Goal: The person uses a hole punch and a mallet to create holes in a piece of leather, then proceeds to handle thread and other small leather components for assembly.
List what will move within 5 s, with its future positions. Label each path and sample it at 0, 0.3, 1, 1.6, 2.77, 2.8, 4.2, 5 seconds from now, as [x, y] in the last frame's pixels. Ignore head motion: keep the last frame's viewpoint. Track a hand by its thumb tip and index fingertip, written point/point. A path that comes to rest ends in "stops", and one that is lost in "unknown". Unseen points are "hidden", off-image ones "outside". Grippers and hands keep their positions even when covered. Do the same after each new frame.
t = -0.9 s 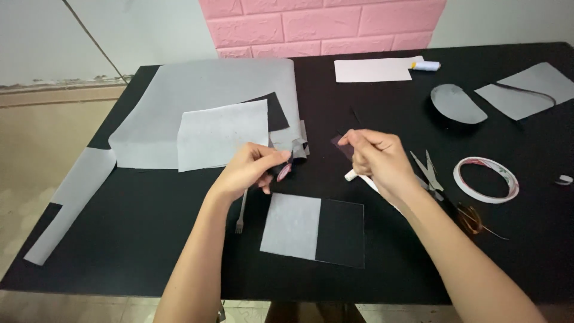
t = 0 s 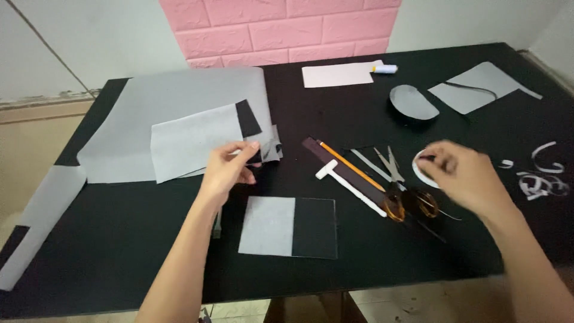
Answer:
black thread spool with red end: [254, 156] [244, 139] [243, 139] [271, 155] [277, 153] [277, 154] [176, 126] [67, 158]
scissors with amber handles: [401, 187] [400, 186] [434, 165] [314, 197] [354, 137] [354, 137] [341, 119] [341, 119]
left hand: [258, 142]/[257, 153] [245, 142]/[240, 117] [233, 128]/[234, 148] [273, 142]/[279, 141] [282, 147]/[278, 145] [283, 149]/[278, 145] [165, 117]/[184, 131] [50, 161]/[80, 158]
right hand: [420, 166]/[421, 159] [406, 210]/[414, 177] [435, 188]/[430, 166] [321, 216]/[319, 190] [363, 143]/[364, 137] [364, 143]/[363, 136] [405, 148]/[400, 149] [413, 98]/[410, 98]

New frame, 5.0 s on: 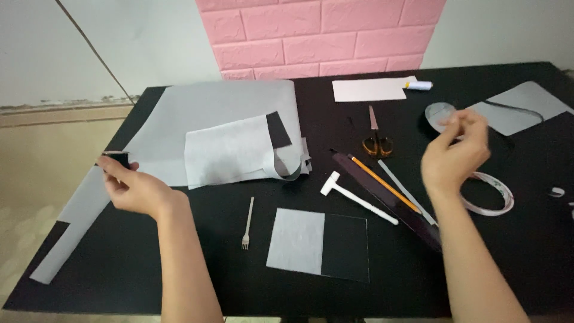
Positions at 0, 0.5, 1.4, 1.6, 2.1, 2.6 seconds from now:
black thread spool with red end: [116, 161] [117, 167] [208, 185] [224, 188] stops
left hand: [100, 163]/[124, 161] [104, 170]/[122, 164] [221, 143]/[206, 133] [294, 160]/[294, 155] [332, 189]/[324, 182] [325, 170]/[324, 166]
right hand: [455, 117]/[452, 117] [484, 133]/[485, 124] [450, 128]/[447, 123] [414, 135]/[410, 133] [373, 154]/[356, 146] [335, 177]/[342, 148]

